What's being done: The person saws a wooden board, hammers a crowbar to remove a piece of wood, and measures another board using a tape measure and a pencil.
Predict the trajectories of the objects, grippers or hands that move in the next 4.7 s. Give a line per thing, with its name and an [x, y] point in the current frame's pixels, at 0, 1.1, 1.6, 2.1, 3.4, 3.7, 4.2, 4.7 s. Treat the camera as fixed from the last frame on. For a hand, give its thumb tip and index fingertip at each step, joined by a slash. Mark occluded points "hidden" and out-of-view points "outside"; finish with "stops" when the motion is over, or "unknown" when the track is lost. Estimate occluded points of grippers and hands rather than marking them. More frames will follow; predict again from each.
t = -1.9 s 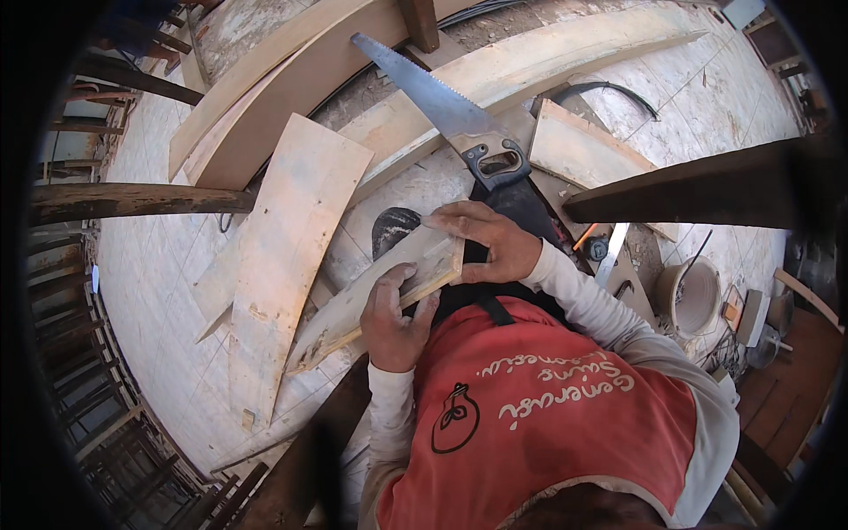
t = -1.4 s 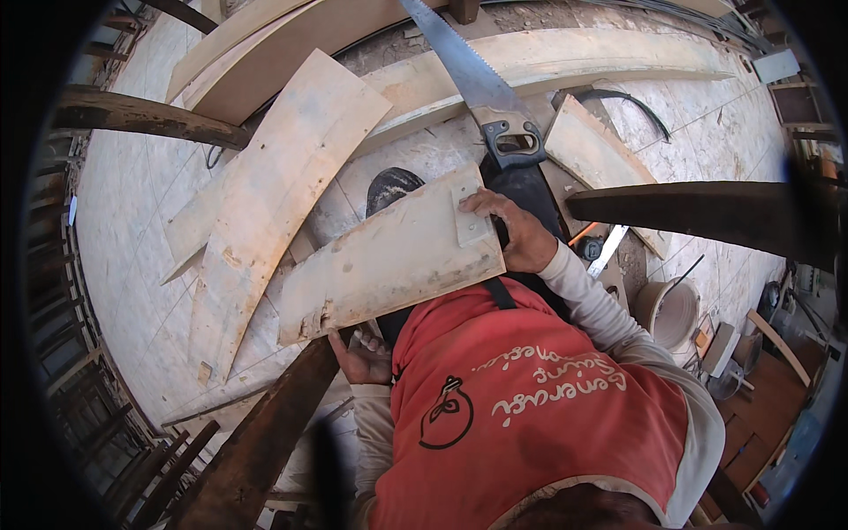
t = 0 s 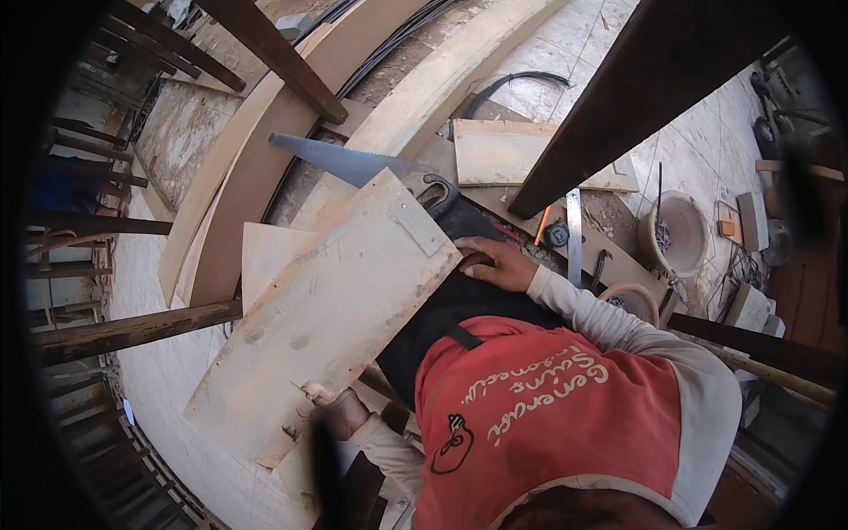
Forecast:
worn plywood board: [325, 318] [265, 271] [358, 288] [394, 287] [241, 385] [290, 380] [298, 242] [278, 233]
small plywood strip: [417, 228] [376, 258] [448, 328] [477, 320] [181, 525] [200, 403] hidden hidden
left hand: [313, 411]/[294, 377] [168, 330]/[165, 312] [261, 255]/[273, 247] [457, 377]/[423, 336] [92, 400]/[110, 409] [124, 356]/[150, 330] [83, 249]/[134, 174] [99, 256]/[142, 195]
right hand: [470, 272]/[455, 246] [522, 257]/[519, 246] [527, 248]/[517, 236] [497, 280]/[485, 271] [530, 297]/[531, 292] [529, 294]/[529, 288] [532, 267]/[530, 260] [529, 283]/[532, 276]

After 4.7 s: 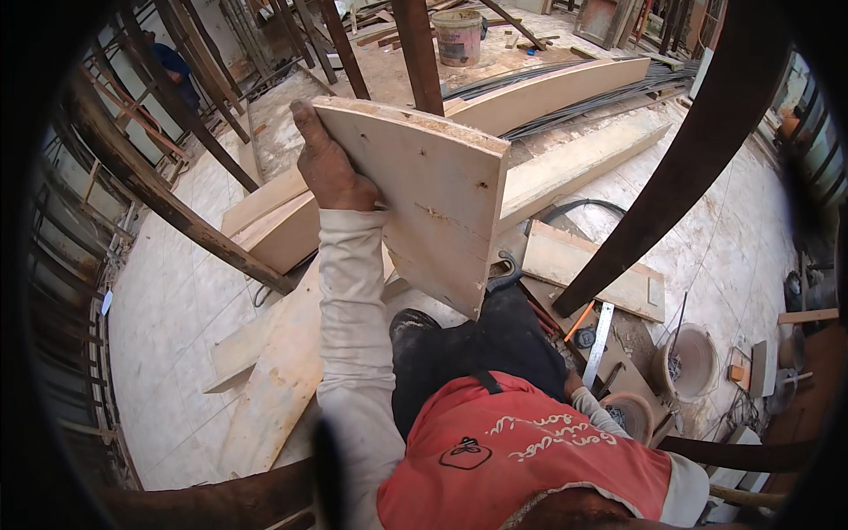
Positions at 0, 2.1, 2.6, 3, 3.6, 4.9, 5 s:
worn plywood board: [431, 199] [364, 322] [362, 324] [363, 318] [361, 318] [361, 316] [357, 321]
wooden-handled hammer: hidden [493, 261] [493, 259] [509, 255] [496, 258] [499, 275] [511, 274]
left hand: [290, 107]/[342, 105] [432, 232]/[424, 238] stops
right hand: [552, 375]/[556, 371] [497, 293]/[505, 282] [502, 287]/[512, 290] [505, 274]/[513, 277] [500, 278]/[510, 276] [517, 294]/[531, 291] [516, 291]/[526, 291]

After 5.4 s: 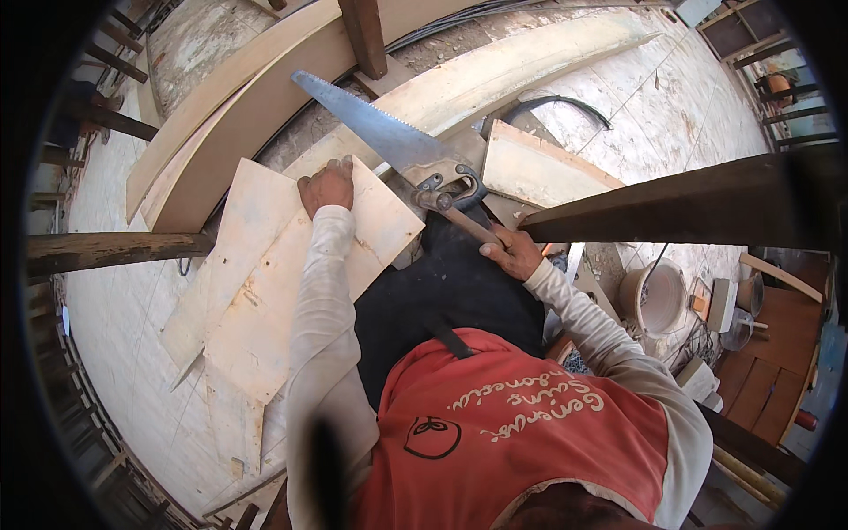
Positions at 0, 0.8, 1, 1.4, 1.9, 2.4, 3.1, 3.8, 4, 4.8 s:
worn plywood board: [285, 278] [182, 416] [181, 419] [224, 396] [253, 391] [357, 306] [352, 264] [309, 279] [302, 305] [347, 310]
small plywood strip: hidden [109, 434] [122, 461] [157, 425] [180, 434] [207, 372] [253, 295] [254, 292] [246, 318] [317, 318]
wooden-handled hammer: [457, 216] hidden hidden hidden hidden [517, 329] hidden hidden hidden hidden
hooked steel crowbar: hidden [589, 322] [589, 322] [589, 322] [589, 322] [589, 322] [559, 323] [544, 314] [496, 320] [575, 393]
right hand: [478, 253]/[490, 248] [512, 299]/[507, 291] [514, 305]/[510, 298] [522, 305]/[517, 303] [510, 316]/[510, 308] [497, 331]/[498, 321] [566, 292]/[584, 288] [529, 317]/[534, 302] [517, 337]/[518, 308] [625, 345]/[638, 314]

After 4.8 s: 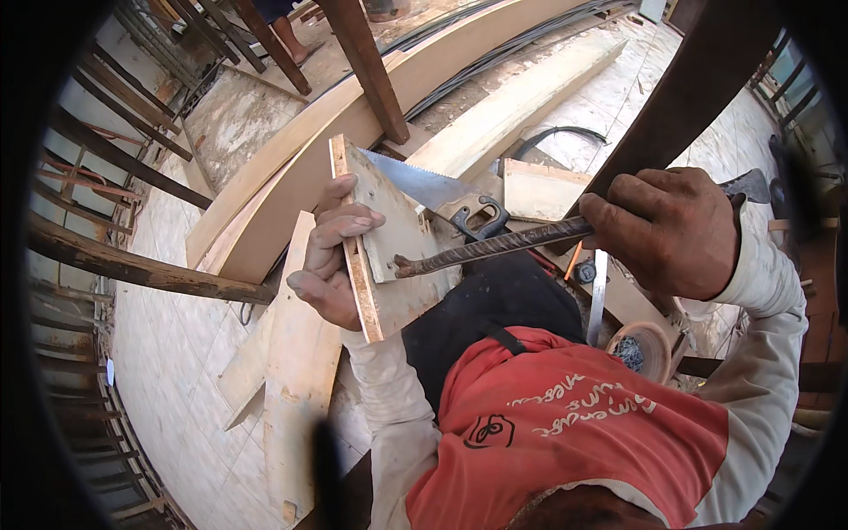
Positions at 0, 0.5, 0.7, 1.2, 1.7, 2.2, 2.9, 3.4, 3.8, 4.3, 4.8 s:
worn plywood board: [398, 238] [380, 242] [362, 245] [383, 236] [385, 239] [391, 243] [398, 225] [361, 230] [378, 226] [377, 226] [360, 234]
small plywood strip: [378, 245] [350, 250] [330, 250] [352, 236] [344, 241] [354, 242] [364, 231] [330, 232] [349, 220] [345, 223] [321, 237]
hooked steel crowbar: [543, 235] [507, 220] [462, 244] [493, 226] [494, 216] [494, 274] [518, 240] [451, 249] [502, 212] [501, 207] [455, 271]
left hand: [288, 297]/[370, 229] [267, 297]/[352, 255] [253, 305]/[331, 273] [264, 286]/[353, 267] [265, 289]/[347, 274] [258, 308]/[350, 283] [279, 275]/[368, 258] [259, 287]/[333, 259] [287, 262]/[354, 242] [280, 272]/[351, 243] [254, 288]/[323, 266]
right hand: [610, 247]/[595, 204] [574, 234]/[563, 198] [533, 265]/[524, 236] [560, 222]/[573, 193] [552, 216]/[573, 185] [557, 302]/[564, 270] [582, 262]/[584, 221] [523, 285]/[526, 259] [569, 234]/[568, 199] [557, 230]/[562, 196] [496, 287]/[502, 296]

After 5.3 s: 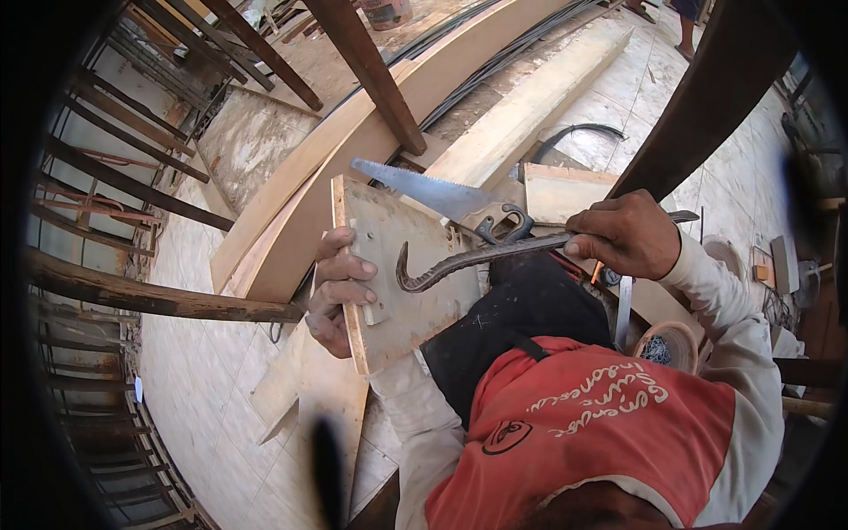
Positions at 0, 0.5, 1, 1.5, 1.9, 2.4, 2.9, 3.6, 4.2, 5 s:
worn plywood board: [411, 265] [429, 283] [422, 306] [425, 308] [438, 302] [406, 294] [433, 278] [435, 274] [442, 279] [407, 278]
small plywood strip: [371, 269] [392, 295] [389, 325] [401, 329] [409, 307] [365, 301] [400, 267] [402, 263] [406, 269] [364, 272]
hooked steel crowbar: [530, 245] [548, 227] [540, 260] [555, 267] [584, 257] [505, 260] [568, 217] [555, 198] [560, 194] [530, 225]
left hand: [308, 327]/[374, 300] [361, 345]/[389, 331] [323, 381]/[380, 371] [347, 368]/[384, 369] [354, 357]/[405, 343] [320, 331]/[354, 335] [347, 304]/[394, 296] [351, 286]/[399, 281] [373, 293]/[395, 285] [326, 301]/[355, 304]
right hand: [575, 249]/[581, 235] [597, 227]/[616, 208] [592, 253]/[604, 224] [613, 259]/[629, 236] [631, 267]/[645, 244] [544, 281]/[544, 255] [607, 240]/[599, 202] [595, 213]/[603, 182] [612, 207]/[614, 169] [566, 235]/[581, 219]

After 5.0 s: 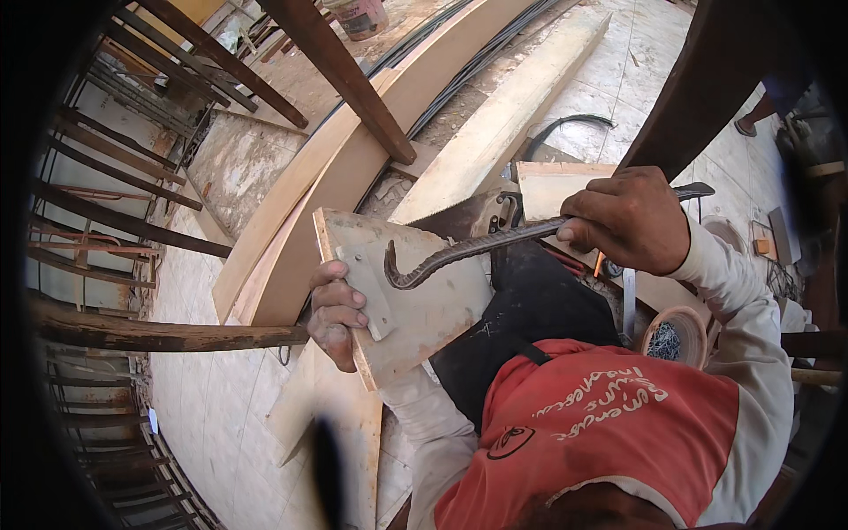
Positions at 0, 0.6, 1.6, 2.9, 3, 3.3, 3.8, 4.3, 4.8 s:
worn plywood board: [411, 294] [427, 327] [429, 365] [400, 316] [398, 314] [414, 313] [429, 327] [428, 357] [378, 425]
small plywood strip: [367, 291] [387, 341] [412, 368] [531, 223] [535, 222] [555, 229] [557, 240] stops
hooked steel crowbar: [530, 232] [538, 281] [542, 305] [572, 278] [574, 275] [587, 283] [595, 287] hidden hidden
left hand: [332, 325]/[361, 325] [356, 379]/[375, 386] [383, 328]/[395, 313] [269, 337]/[300, 315] [269, 335]/[299, 311] [271, 319]/[306, 288] [305, 368]/[306, 299] [283, 379]/[339, 346] [203, 495]/[238, 497]
right hand: [567, 239]/[582, 221] [578, 270]/[595, 247] [592, 291]/[602, 268] [587, 294]/[596, 315] [588, 295]/[596, 315] [596, 305]/[599, 305] [601, 310]/[595, 317] [612, 330]/[609, 326] [519, 276]/[512, 254]

